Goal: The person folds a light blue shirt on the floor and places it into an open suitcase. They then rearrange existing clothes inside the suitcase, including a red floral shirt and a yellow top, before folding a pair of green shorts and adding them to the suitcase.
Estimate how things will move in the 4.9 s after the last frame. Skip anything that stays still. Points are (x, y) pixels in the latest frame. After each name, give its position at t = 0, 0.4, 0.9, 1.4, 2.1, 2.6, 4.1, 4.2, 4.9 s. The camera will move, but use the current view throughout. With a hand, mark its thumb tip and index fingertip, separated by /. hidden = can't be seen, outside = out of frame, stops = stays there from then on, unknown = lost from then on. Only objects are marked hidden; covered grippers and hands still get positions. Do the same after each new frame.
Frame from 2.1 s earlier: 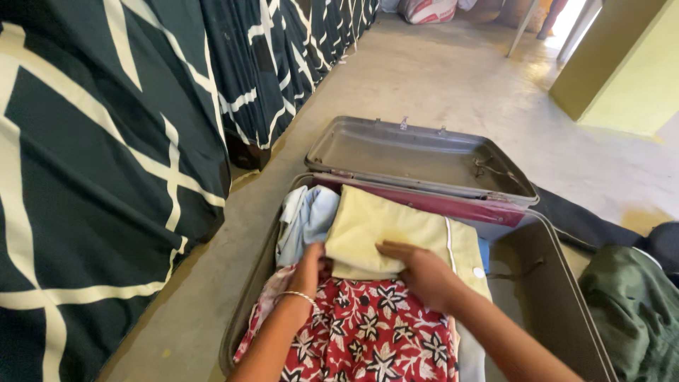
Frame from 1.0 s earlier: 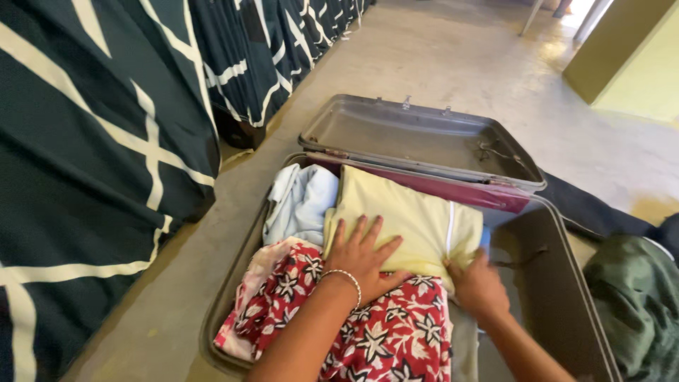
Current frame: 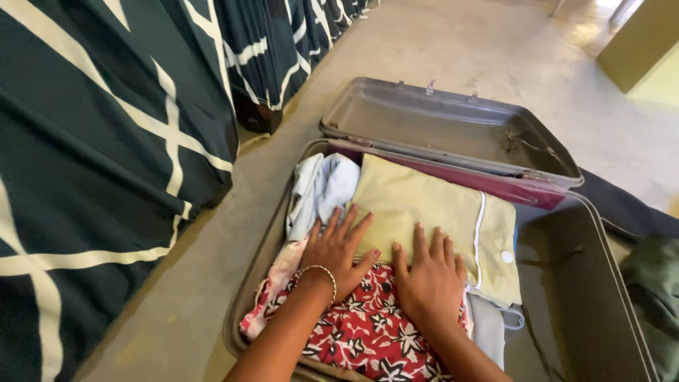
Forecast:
left hand: (376, 252)/(368, 210) (379, 220)/(359, 170) (363, 217)/(351, 186) (371, 214)/(349, 181) (368, 230)/(358, 188) (359, 332)/(363, 268) (336, 307)/(320, 288) (337, 309)/(317, 304) (344, 332)/(318, 328)
right hand: (398, 246)/(422, 223) (399, 247)/(421, 224) (396, 249)/(417, 227) (396, 249)/(416, 226) (396, 245)/(416, 223) (396, 245)/(417, 222) (444, 316)/(465, 281) (439, 322)/(452, 287) (441, 329)/(441, 304)

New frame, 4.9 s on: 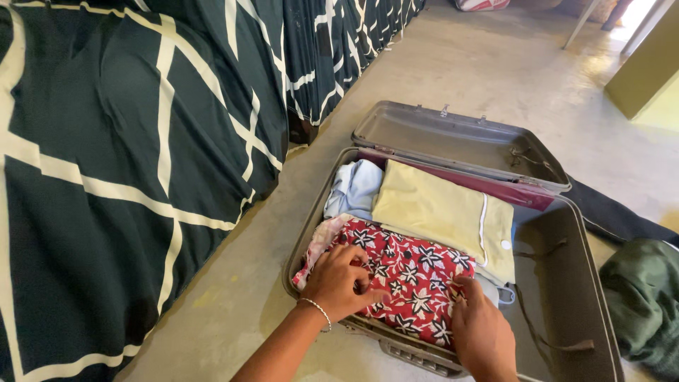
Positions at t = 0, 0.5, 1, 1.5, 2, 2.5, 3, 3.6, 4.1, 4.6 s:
red floral shirt: (401, 278) (401, 278) (401, 278) (401, 278) (401, 278) (401, 278) (401, 278) (399, 270) (468, 261) (430, 180)
left hand: (380, 297)/(359, 293) (376, 292)/(361, 291) (375, 296)/(358, 294) (376, 303)/(349, 298) (374, 303)/(350, 298) (372, 292)/(351, 295) (370, 269)/(360, 254) (368, 277)/(358, 256) (371, 279)/(346, 228) (366, 278)/(353, 240)
right hand: (461, 300)/(461, 283) (457, 298)/(463, 286) (443, 331)/(439, 314) (414, 285)/(429, 245) (444, 272)/(476, 242) (450, 280)/(480, 250) (412, 315)/(434, 265) (401, 323)/(386, 277) (488, 237)/(469, 226) (463, 191)/(457, 187)

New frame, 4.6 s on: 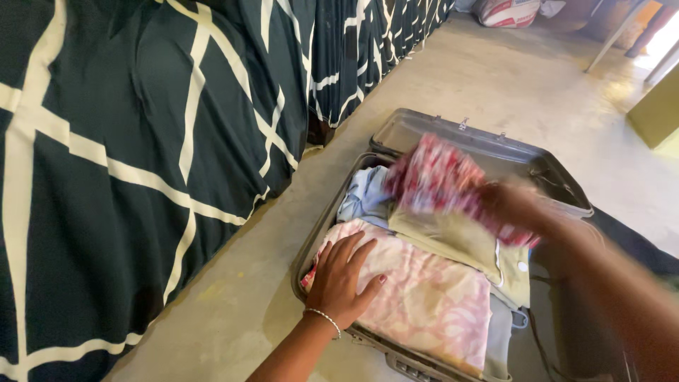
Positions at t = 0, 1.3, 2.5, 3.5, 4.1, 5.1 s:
red floral shirt: (451, 189) (449, 218) (449, 218) hidden hidden hidden
pink and white patterned garment: (408, 292) (408, 292) (646, 241) (438, 212) (425, 249) (425, 249)
black Queen T-shirt: hidden hidden (407, 307) (407, 307) (403, 303) (468, 277)
left hand: (381, 277)/(373, 238) (374, 272)/(368, 252) (368, 276)/(360, 265) (370, 266)/(360, 269) (363, 267)/(359, 269) (370, 276)/(362, 273)
right hand: (483, 204)/(477, 199) (441, 292)/(459, 262) (661, 218)/(677, 183) (442, 202)/(463, 182) (433, 300)/(453, 294) (507, 247)/(508, 234)

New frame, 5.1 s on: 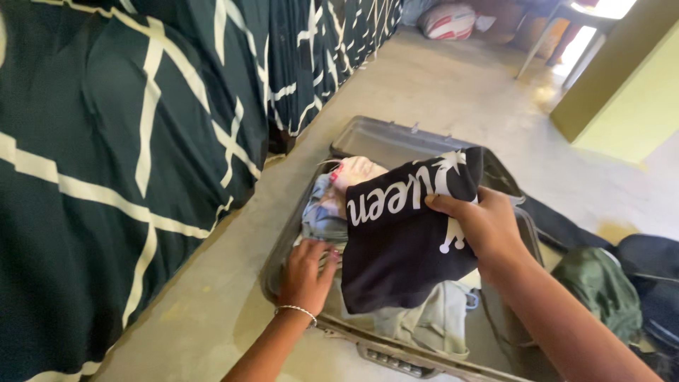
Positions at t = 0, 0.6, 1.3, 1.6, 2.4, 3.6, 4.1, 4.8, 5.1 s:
black Queen T-shirt: (408, 231) (535, 352) outside outside outside (354, 277) (342, 249) (349, 247) (350, 238)
left hand: (334, 252)/(328, 251) (416, 274)/(391, 232) outside/(370, 360) outside/(335, 330) (381, 375)/(394, 356) (325, 275)/(329, 270) (335, 261)/(329, 254) (335, 271)/(333, 249) (337, 228)/(332, 225)
right hand: (433, 201)/(436, 195) outside/(664, 228) outside/(490, 379) outside/(485, 356) outside/(442, 364) (375, 310)/(339, 279) (340, 269)/(340, 258) (340, 279)/(338, 259) (362, 253)/(359, 238)

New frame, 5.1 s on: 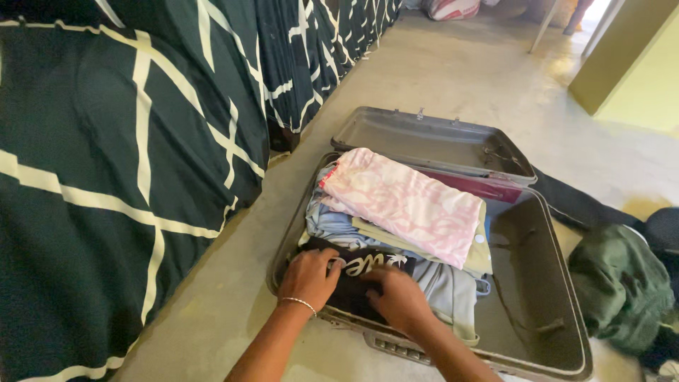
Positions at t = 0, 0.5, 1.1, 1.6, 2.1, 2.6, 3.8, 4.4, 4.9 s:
pink and white patterned garment: (403, 204) (407, 206) (397, 191) (369, 274) (377, 277) (377, 278) (378, 272) stops
black Queen T-shirt: (355, 276) (367, 292) (367, 292) hidden hidden hidden hidden hidden hidden
left hand: (340, 264)/(335, 259) (339, 270)/(331, 260) (333, 265)/(329, 242) (333, 273)/(332, 256) (329, 267)/(330, 251) (294, 244)/(293, 233) (355, 302)/(360, 265) (353, 271)/(349, 256) (353, 266)/(348, 250)
right hand: (371, 290)/(366, 270) (458, 228)/(466, 238) (423, 192)/(430, 167) (436, 297)/(441, 276) (377, 324)/(379, 276) (349, 327)/(357, 281) (368, 301)/(394, 261) (387, 283)/(399, 259) (412, 246)/(417, 202)

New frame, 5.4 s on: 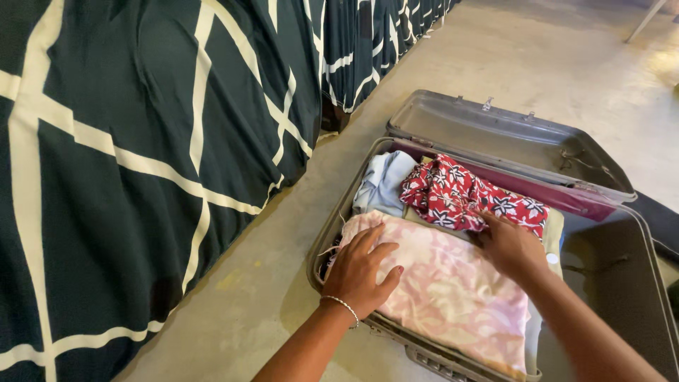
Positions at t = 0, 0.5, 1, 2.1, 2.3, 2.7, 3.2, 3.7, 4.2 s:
red floral shirt: (467, 202) (490, 200) (413, 252) (410, 264) (403, 260) (403, 260) (403, 260) (404, 269) (415, 278)
left hand: (398, 270)/(395, 245) (400, 272)/(393, 251) (389, 275)/(387, 250) (402, 280)/(409, 231) (401, 298)/(404, 239) (403, 305)/(401, 241) (402, 297)/(403, 245) (405, 288)/(406, 251) (406, 287)/(405, 253)
right hand: (482, 238)/(484, 213) (537, 164)/(530, 157) (436, 312)/(424, 271) (406, 305)/(412, 277) (403, 297)/(423, 251) (396, 313)/(419, 250) (392, 302)/(418, 245) (415, 283)/(422, 246) (419, 236)/(434, 195)

